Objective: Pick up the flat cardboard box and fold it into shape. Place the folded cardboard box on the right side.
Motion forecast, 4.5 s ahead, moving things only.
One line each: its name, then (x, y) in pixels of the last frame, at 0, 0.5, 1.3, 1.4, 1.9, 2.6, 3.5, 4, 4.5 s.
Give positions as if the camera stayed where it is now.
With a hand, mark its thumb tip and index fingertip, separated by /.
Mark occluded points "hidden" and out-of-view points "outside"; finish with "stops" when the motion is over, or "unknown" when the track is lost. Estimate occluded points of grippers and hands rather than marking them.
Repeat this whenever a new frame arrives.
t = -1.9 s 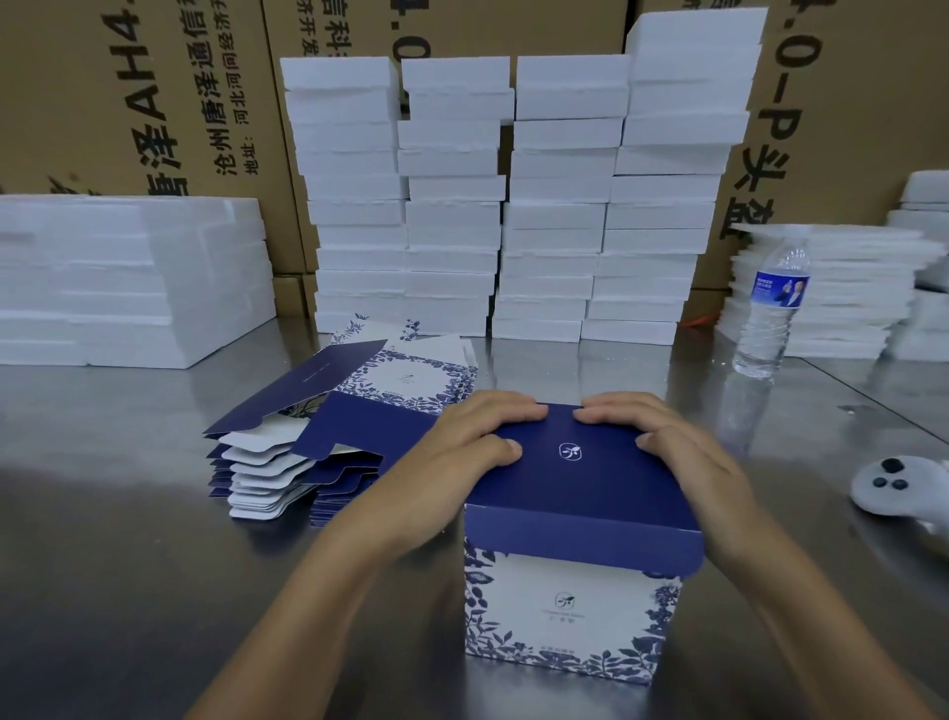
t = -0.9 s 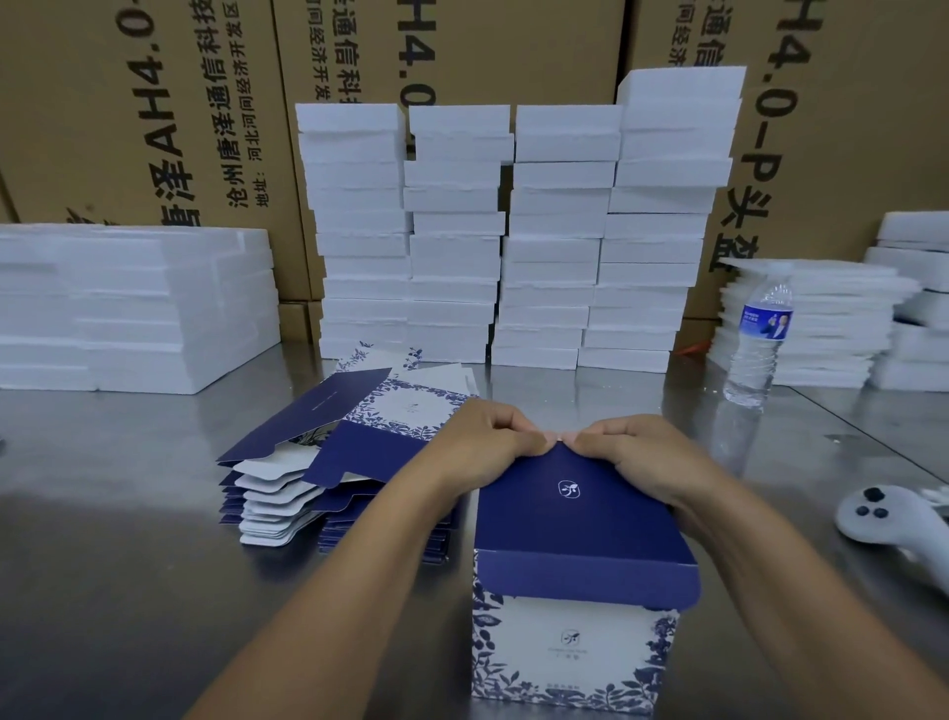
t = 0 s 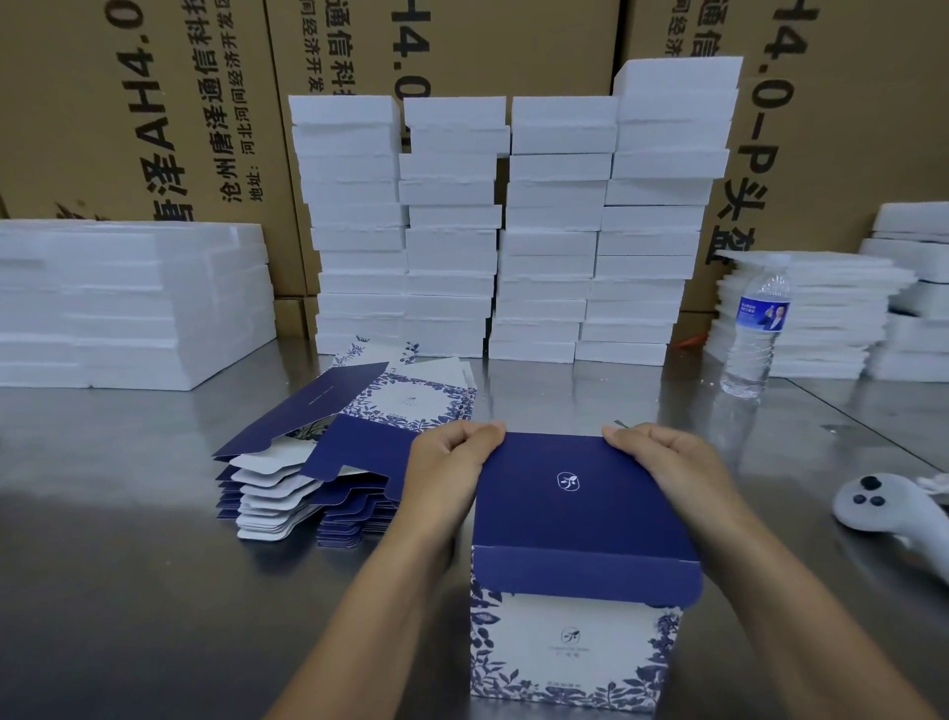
navy and white floral cardboard box: (575, 569) (577, 568) (557, 518) (559, 512) (555, 500) (554, 499) (553, 499) (581, 455) (618, 397)
left hand: (503, 421)/(516, 445) (506, 423)/(515, 449) (536, 494)/(537, 485) (544, 487)/(549, 473) (546, 469)/(546, 464) (498, 466)/(525, 436) (493, 473)/(512, 440) (552, 523)/(552, 446) unknown
right hand: (599, 430)/(610, 471) (610, 425)/(599, 460) (569, 505)/(560, 491) (573, 492)/(565, 471) (572, 472)/(569, 455) (617, 476)/(597, 450) (609, 475)/(596, 444) (523, 509)/(592, 422) unknown

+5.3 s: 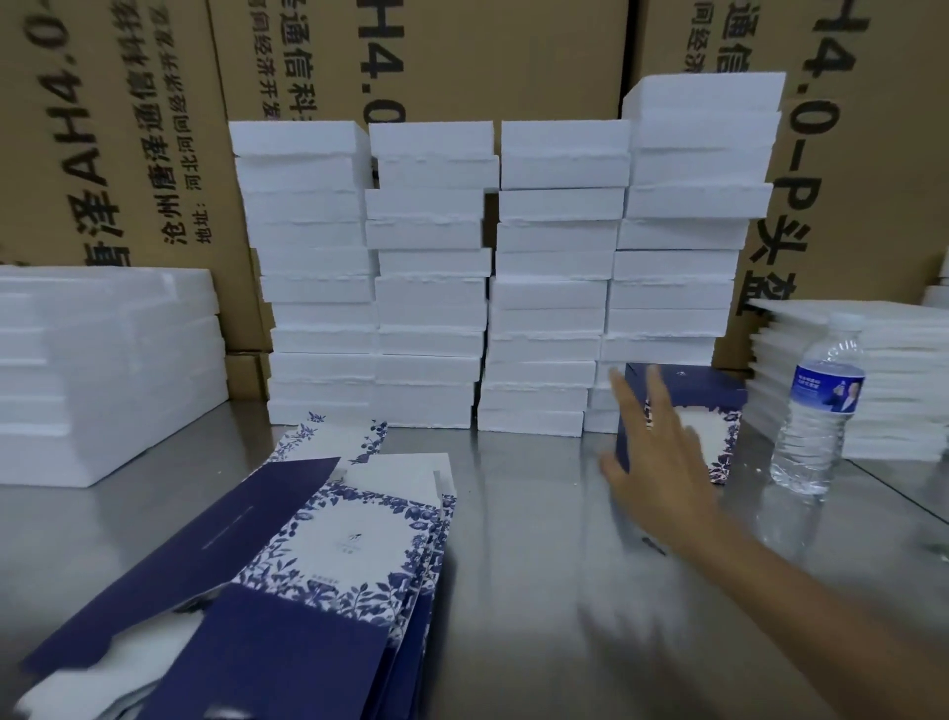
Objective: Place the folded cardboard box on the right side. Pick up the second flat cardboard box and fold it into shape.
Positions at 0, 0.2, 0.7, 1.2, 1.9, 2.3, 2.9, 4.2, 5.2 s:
navy and white floral cardboard box: (282, 545) (282, 545) (282, 545) (299, 538) (261, 529) (544, 574) (527, 690) outside outside

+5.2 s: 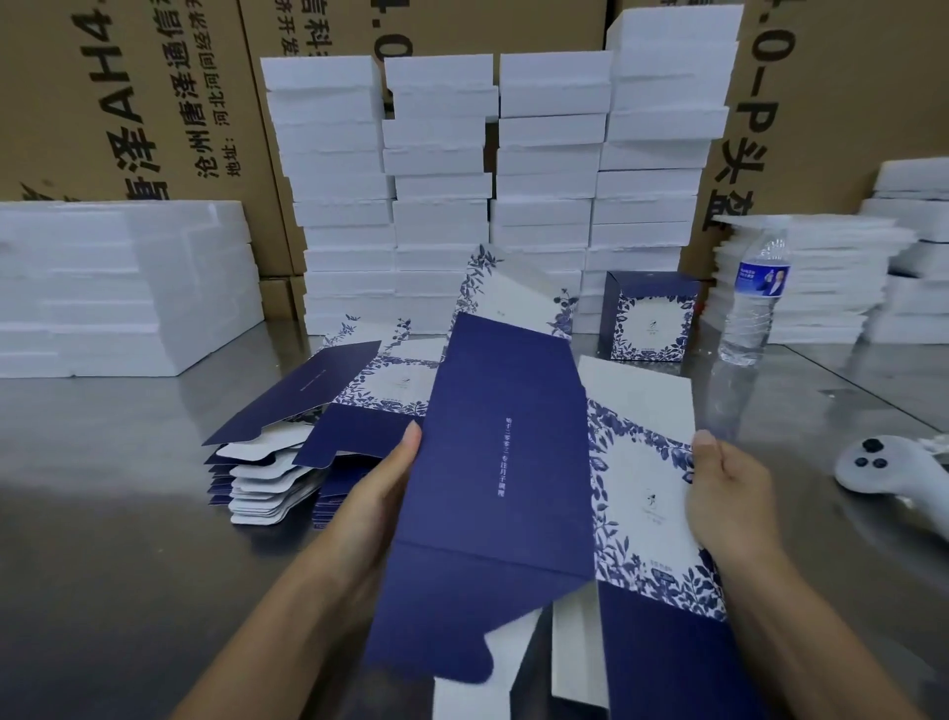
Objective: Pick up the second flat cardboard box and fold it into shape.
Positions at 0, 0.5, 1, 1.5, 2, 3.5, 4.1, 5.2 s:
navy and white floral cardboard box: (564, 490) (617, 491) (529, 494) (528, 509) (514, 522) (481, 418) (503, 396) (530, 418)
left hand: (420, 425)/(471, 449) (538, 503)/(483, 427) (441, 442)/(399, 417) (449, 459)/(410, 434) (377, 413)/(385, 459) (348, 411)/(378, 452) (385, 423)/(423, 445) (534, 546)/(444, 388)

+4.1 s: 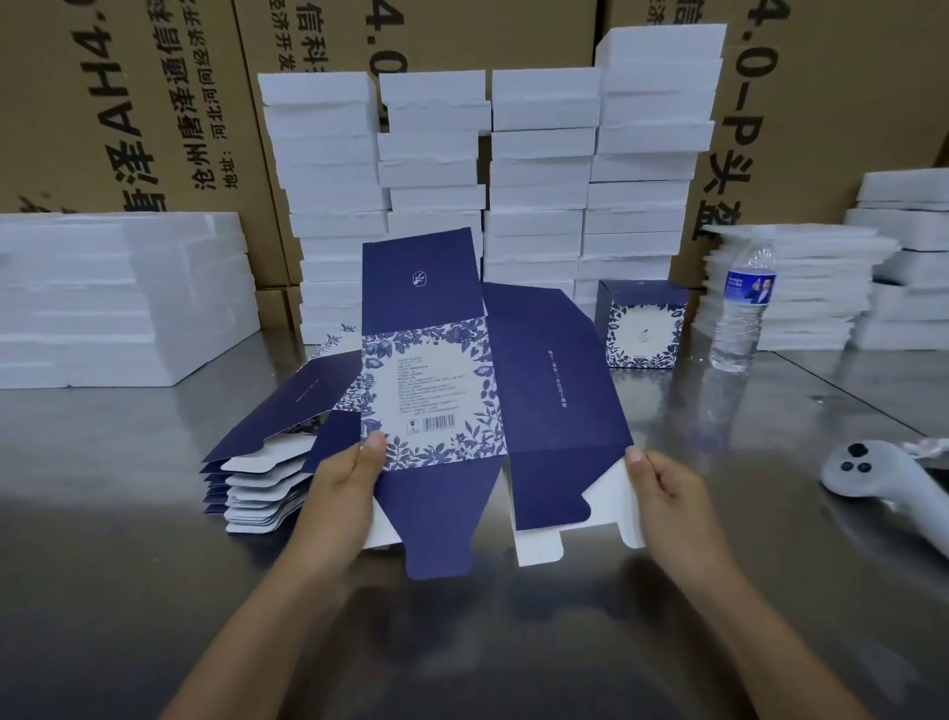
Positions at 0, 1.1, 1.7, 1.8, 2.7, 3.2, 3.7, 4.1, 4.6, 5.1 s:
navy and white floral cardboard box: (495, 404) (521, 425) (488, 412) (495, 413) (531, 406) (554, 392) (546, 408) (536, 411) (538, 408) (502, 435)
left hand: (379, 430)/(417, 452) (525, 551)/(437, 396) (504, 487)/(453, 422) (498, 473)/(445, 411) (475, 452)/(449, 415) (495, 478)/(460, 416) (519, 493)/(474, 419) (506, 474)/(461, 424) (475, 455)/(470, 442) (496, 467)/(445, 375)
right hand: (628, 446)/(624, 481) (593, 447)/(583, 454) (588, 450)/(550, 468) (604, 449)/(540, 468) (554, 463)/(544, 504) (530, 472)/(531, 496) (518, 488)/(525, 517) (546, 468)/(547, 512) (587, 452)/(611, 490) (529, 506)/(574, 388)

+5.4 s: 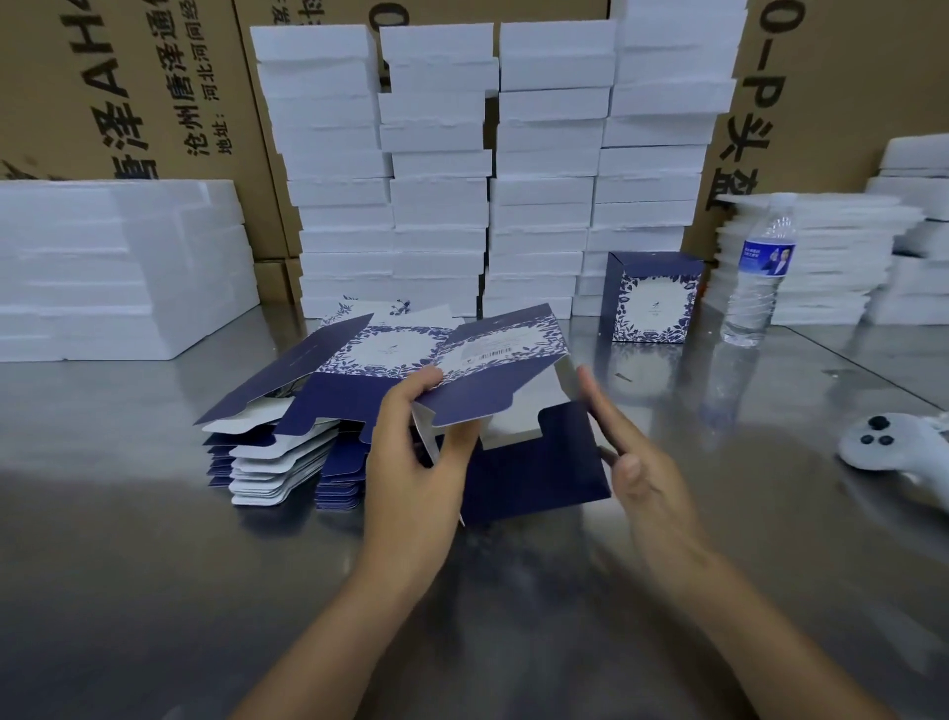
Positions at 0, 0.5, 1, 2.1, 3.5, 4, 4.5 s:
navy and white floral cardboard box: (512, 411) (527, 439) (541, 429) (505, 418) (511, 420) (572, 432) (573, 434)
left hand: (477, 409)/(450, 360) (503, 422)/(483, 376) (541, 434)/(514, 387) (435, 378)/(442, 371) (434, 375)/(447, 372) (509, 437)/(489, 357) (538, 459)/(507, 387)
right hand: (625, 454)/(569, 370) (603, 424)/(610, 441) (630, 418)/(634, 449) (571, 449)/(609, 495) (577, 467)/(622, 491) (611, 428)/(632, 417) (620, 421)/(623, 396)

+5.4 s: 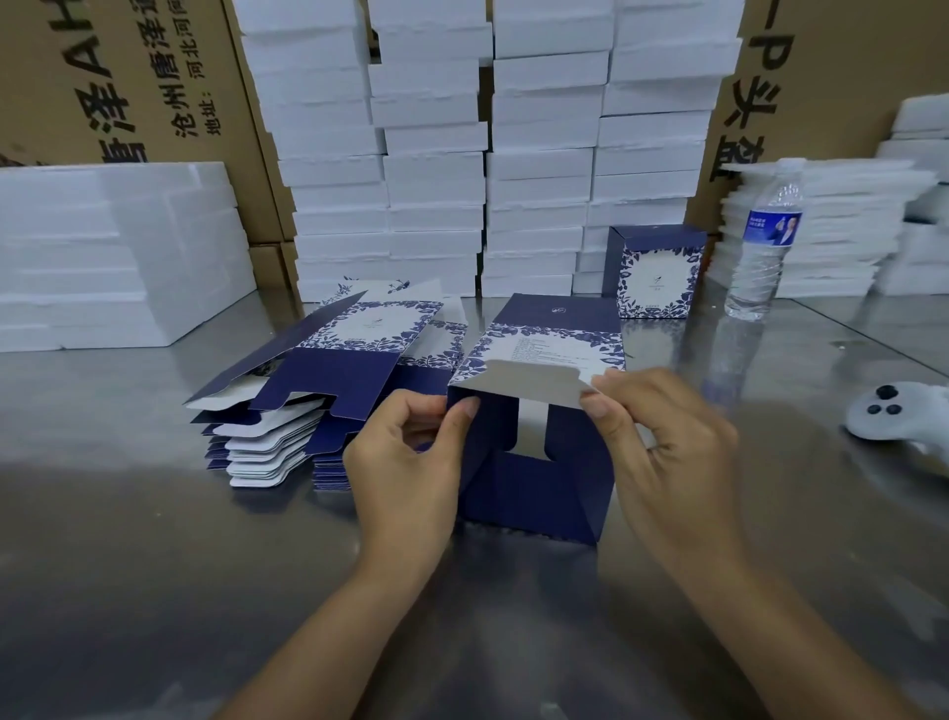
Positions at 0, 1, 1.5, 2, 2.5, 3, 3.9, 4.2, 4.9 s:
navy and white floral cardboard box: (537, 416) (550, 408) (554, 405) (559, 403) (543, 407) (545, 419) (543, 413) (542, 411) (540, 402)
left hand: (467, 396)/(458, 414) (493, 458)/(477, 478) (492, 484)/(473, 493) (522, 471)/(487, 423) (508, 417)/(504, 384) (522, 410)/(515, 388) (485, 400)/(494, 386) (476, 395)/(492, 381) (527, 457)/(475, 348)
right hand: (595, 383)/(586, 394) (619, 373)/(600, 378) (624, 373)/(604, 380) (623, 375)/(599, 379) (576, 426)/(555, 381) (542, 408)/(541, 391) (587, 409)/(588, 385) (608, 395)/(582, 379) (551, 451)/(599, 354)

